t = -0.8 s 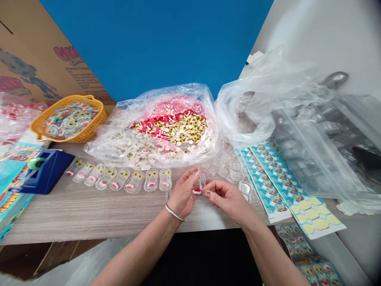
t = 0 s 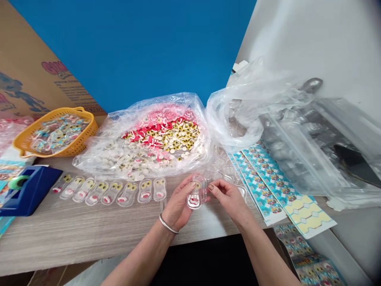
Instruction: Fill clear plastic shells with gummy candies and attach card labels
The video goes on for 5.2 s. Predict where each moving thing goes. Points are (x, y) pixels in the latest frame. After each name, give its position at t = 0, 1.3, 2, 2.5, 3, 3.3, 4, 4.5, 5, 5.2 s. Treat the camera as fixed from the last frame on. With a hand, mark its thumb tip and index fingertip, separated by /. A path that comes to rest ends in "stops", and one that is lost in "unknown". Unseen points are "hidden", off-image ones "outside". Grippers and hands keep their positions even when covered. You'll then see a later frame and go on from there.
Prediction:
clear plastic lid: (204, 191) (209, 195) (215, 202) (212, 203) (211, 202) (208, 200) (202, 200) (202, 196) (203, 206) (202, 203)
left hand: (197, 182)/(199, 175) (210, 199)/(209, 189) (218, 205)/(214, 206) (215, 205)/(211, 207) (213, 205)/(210, 209) (211, 206)/(208, 208) (204, 204)/(203, 206) (201, 197)/(203, 192) (206, 196)/(207, 190) (205, 193)/(203, 184)
right hand: (209, 186)/(210, 192) (212, 192)/(212, 197) (214, 180)/(208, 186) (211, 181)/(205, 188) (212, 181)/(206, 187) (210, 182)/(205, 188) (204, 208)/(199, 205) (206, 201)/(203, 203) (205, 204)/(207, 214) (206, 198)/(206, 199)

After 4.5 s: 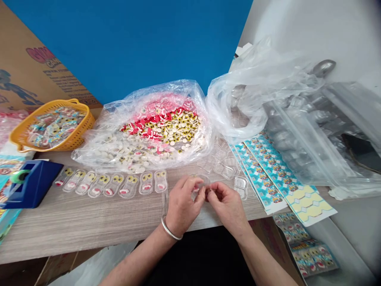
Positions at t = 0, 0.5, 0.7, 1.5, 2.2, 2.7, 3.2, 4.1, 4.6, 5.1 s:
clear plastic shell with gummy eyes and mouth: (194, 181) (194, 181) (194, 181) (194, 181) (194, 185) (194, 186) (172, 175) (174, 177) stops
clear plastic lid: (202, 188) (204, 197) (203, 194) (185, 170) (191, 180) (194, 186) (173, 175) stops
clear plastic candy shell: hidden hidden hidden hidden hidden hidden hidden (184, 168) (166, 155) (170, 152)
left hand: (202, 189)/(203, 183) (207, 187)/(207, 181) (206, 185)/(204, 176) (190, 158)/(194, 157) (187, 198)/(182, 186) (194, 199)/(194, 189) (177, 185)/(177, 185) (184, 161)/(180, 153) (169, 154)/(162, 144) (173, 150)/(170, 142)
right hand: (207, 192)/(204, 195) (205, 195)/(208, 204) (207, 189)/(207, 190) (227, 130)/(231, 117) (200, 175)/(193, 173) (201, 178)/(195, 174) (181, 170)/(177, 172) (192, 169)/(186, 166) (184, 146)/(183, 147) (176, 144)/(174, 148)

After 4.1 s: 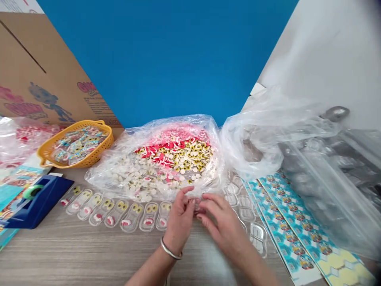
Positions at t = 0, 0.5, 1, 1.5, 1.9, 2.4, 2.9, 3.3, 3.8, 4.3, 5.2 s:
clear plastic candy shell: (196, 207) (177, 187) (181, 184) (180, 185) (186, 192) (201, 205) (191, 173) (184, 173) (180, 183) (180, 183) (174, 184)
yellow gummy eye: hidden hidden (185, 175) (179, 178) (185, 184) (200, 195) (188, 164) (179, 165) (177, 175) (177, 176) (170, 178)
yellow gummy eye: hidden hidden (189, 182) (190, 188) (189, 188) (203, 198) (192, 166) (184, 166) (180, 176) (181, 177) (175, 177)
left hand: (197, 198)/(192, 186) (180, 187)/(174, 173) (185, 183)/(182, 171) (181, 176)/(181, 176) (188, 183)/(190, 180) (202, 193)/(201, 190) (189, 166)/(187, 162) (182, 166)/(179, 162) (180, 178)/(178, 173) (179, 177)/(177, 173) (175, 178)/(172, 173)
right hand: (205, 209)/(198, 204) (195, 176)/(194, 176) (189, 175)/(186, 179) (191, 187)/(189, 185) (195, 188)/(192, 193) (209, 193)/(206, 197) (205, 141)/(203, 136) (186, 146)/(185, 139) (205, 162)/(201, 163) (189, 166)/(187, 167) (187, 173)/(185, 174)

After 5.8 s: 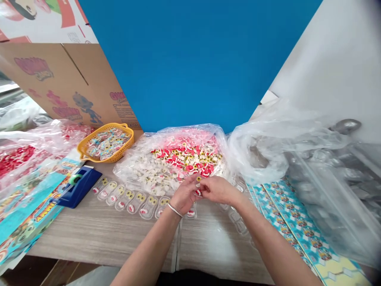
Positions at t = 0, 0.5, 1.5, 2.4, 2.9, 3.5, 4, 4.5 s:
clear plastic candy shell: (198, 186) (207, 189) (218, 189) (144, 192) (121, 199) (84, 210) stops
yellow gummy eye: (198, 180) (213, 183) (220, 183) hidden hidden hidden hidden hidden
yellow gummy eye: (199, 180) (218, 184) (225, 184) hidden hidden hidden hidden hidden
red and white gummy mouth: (201, 188) (206, 190) (218, 193) hidden hidden (82, 216) stops
clear plastic candy shell: hidden hidden hidden hidden hidden (228, 228) (185, 192) (185, 188)
left hand: (202, 185)/(201, 175) (217, 192)/(213, 178) (217, 181)/(222, 176) (141, 195)/(137, 193) unknown
right hand: (204, 191)/(204, 194) (217, 197)/(214, 196) (225, 197)/(228, 185) (208, 216)/(208, 203) (231, 218)/(229, 207) (231, 234)/(228, 238) (205, 170)/(200, 169) (197, 158)/(197, 156)

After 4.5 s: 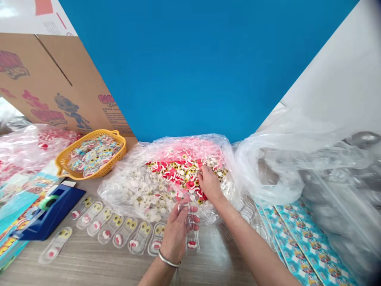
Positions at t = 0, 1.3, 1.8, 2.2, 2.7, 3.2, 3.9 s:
clear plastic candy shell: (186, 216) (192, 207) (193, 205) (193, 207) (190, 203) (191, 202) (208, 207)
red and white gummy mouth: hidden hidden hidden hidden hidden (203, 177) (213, 213)
left hand: (190, 206)/(189, 200) (193, 197)/(196, 194) (193, 197)/(195, 195) (196, 199)/(198, 198) (188, 192)/(189, 190) (187, 191)/(191, 189) (214, 200)/(215, 198)
right hand: (200, 174)/(199, 171) (198, 201)/(193, 200) (200, 202)/(195, 197) (200, 202)/(193, 199) (201, 180)/(200, 179) (204, 179)/(201, 179) (255, 185)/(250, 185)

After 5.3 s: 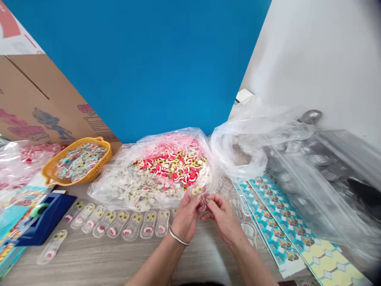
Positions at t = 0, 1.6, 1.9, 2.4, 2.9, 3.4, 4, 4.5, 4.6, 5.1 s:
clear plastic candy shell: (199, 198) hidden (67, 250) stops
clear plastic candy shell: (249, 235) (248, 236) (224, 236) (165, 196) (169, 188) (166, 183) (171, 188) (169, 188) stops
left hand: (201, 193)/(201, 189) (160, 220)/(158, 211) (222, 237)/(221, 223) (172, 191)/(171, 192) (177, 187)/(176, 184) (174, 183)/(172, 180) (181, 187)/(183, 179) (177, 182)/(181, 182) (177, 182)/(181, 182) (173, 181)/(175, 181)
right hand: (205, 198)/(205, 205) (257, 236)/(256, 231) (231, 233)/(229, 235) (191, 172)/(191, 173) (183, 167)/(181, 161) (181, 170)/(180, 169) (179, 184)/(175, 187) (181, 185)/(180, 185) (180, 186)/(179, 188) (184, 171)/(181, 170)

